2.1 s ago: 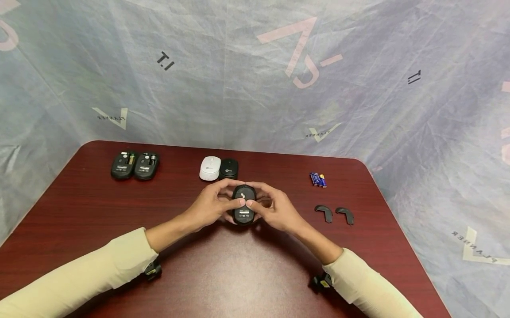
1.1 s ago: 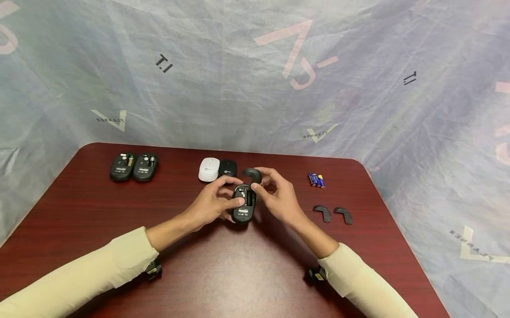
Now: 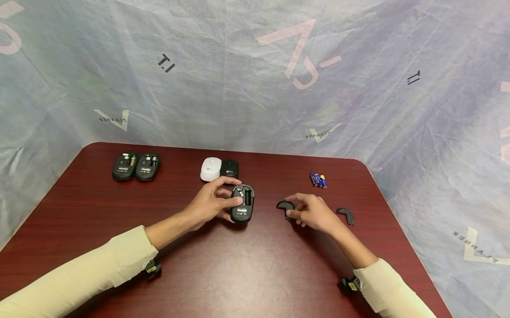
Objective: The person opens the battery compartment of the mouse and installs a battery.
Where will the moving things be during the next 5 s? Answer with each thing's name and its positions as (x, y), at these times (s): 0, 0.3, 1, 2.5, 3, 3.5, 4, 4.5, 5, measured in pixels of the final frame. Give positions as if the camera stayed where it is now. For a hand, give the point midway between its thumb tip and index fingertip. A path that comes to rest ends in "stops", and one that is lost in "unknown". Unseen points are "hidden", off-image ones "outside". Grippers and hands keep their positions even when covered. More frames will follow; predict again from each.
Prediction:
black battery cover: (287, 206) (296, 208) (301, 210) stops
blue battery with yellow end: (324, 180) (324, 180) (324, 180) (324, 180) (323, 180) (331, 181) (331, 181) (322, 179) (299, 181)
right hand: (287, 207) (296, 210) (305, 205) (321, 178) (323, 179) (330, 180) (330, 178) (321, 177) (297, 180)

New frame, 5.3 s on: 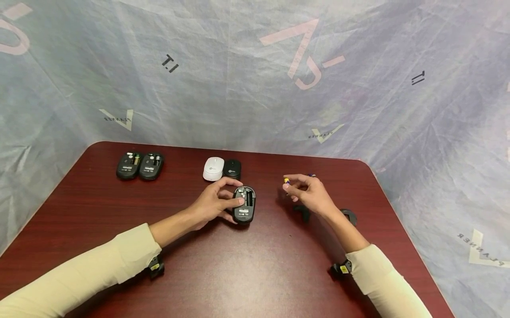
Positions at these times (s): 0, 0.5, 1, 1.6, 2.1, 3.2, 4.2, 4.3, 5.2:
black wireless mouse: (244, 205) (246, 205) (247, 206) (247, 205) (247, 206) (240, 209) (217, 207) (214, 207) (186, 196)
blue battery with yellow end: (287, 182) (266, 185) (255, 188) (252, 199) (252, 202) (245, 205) (223, 201) (220, 201) (191, 190)
left hand: (243, 195) (244, 194) (246, 194) (246, 194) (246, 196) (240, 199) (217, 197) (215, 196) (182, 186)
right hand: (286, 182) (263, 185) (251, 188) (253, 190) (253, 192) (245, 197) (225, 203) (222, 203) (194, 193)

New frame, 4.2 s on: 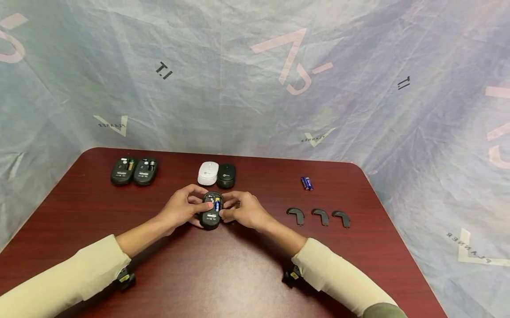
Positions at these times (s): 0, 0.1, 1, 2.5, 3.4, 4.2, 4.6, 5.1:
black wireless mouse: (211, 210) (208, 210) (180, 200) (172, 188) (166, 175) stops
blue battery with yellow end: (218, 204) (214, 205) (186, 194) (178, 185) (173, 168) stops
left hand: (212, 200) (209, 200) (177, 190) (176, 187) (173, 182) (197, 171) (221, 180) (230, 186)
right hand: (219, 206) (216, 207) (189, 197) (200, 194) (235, 174) (237, 173) (233, 174) (235, 181)

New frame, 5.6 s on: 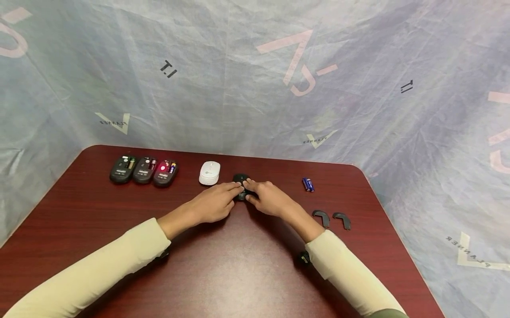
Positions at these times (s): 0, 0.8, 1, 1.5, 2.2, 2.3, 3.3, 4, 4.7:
black wireless mouse: (241, 186) (245, 203) (245, 204) (246, 204) (243, 201) (243, 199) (245, 205) (244, 210) (242, 212)
left hand: (239, 195) (241, 211) (240, 208) (240, 205) (238, 202) (239, 201) (247, 192) (247, 200) (244, 202)
right hand: (244, 190) (249, 208) (250, 207) (250, 207) (249, 202) (250, 200) (251, 199) (246, 201) (250, 189)

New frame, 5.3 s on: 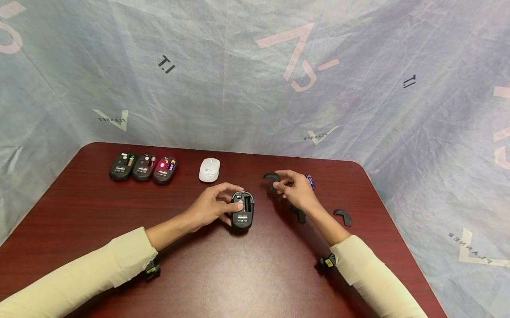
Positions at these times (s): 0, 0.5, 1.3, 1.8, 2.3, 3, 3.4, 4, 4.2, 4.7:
black battery cover: (273, 178) (284, 186) (288, 193) stops
right hand: (275, 179) (285, 186) (297, 193) (313, 184) (311, 180) (313, 180) (316, 178) (318, 175) (317, 174) (305, 172)

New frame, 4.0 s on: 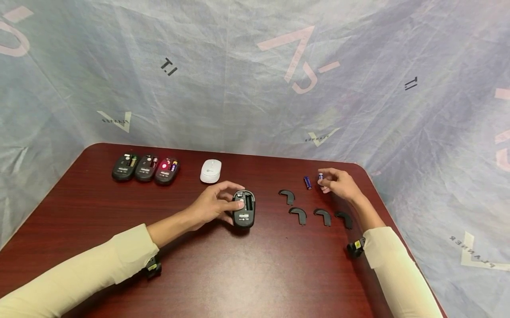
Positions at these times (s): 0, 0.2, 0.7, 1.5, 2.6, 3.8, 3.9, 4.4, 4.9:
black wireless mouse: (244, 209) (243, 209) (243, 207) (244, 208) (243, 207) (234, 212) (234, 211) (234, 209) (225, 207)
blue battery: (320, 178) (319, 177) (307, 175) (267, 186) (248, 201) (241, 207) (240, 207) (239, 204) (231, 202)
left hand: (244, 199) (243, 198) (243, 198) (245, 198) (245, 195) (239, 197) (239, 196) (237, 194) (223, 197)
right hand: (319, 177) (318, 175) (306, 173) (265, 185) (247, 195) (240, 198) (240, 198) (238, 195) (234, 198)

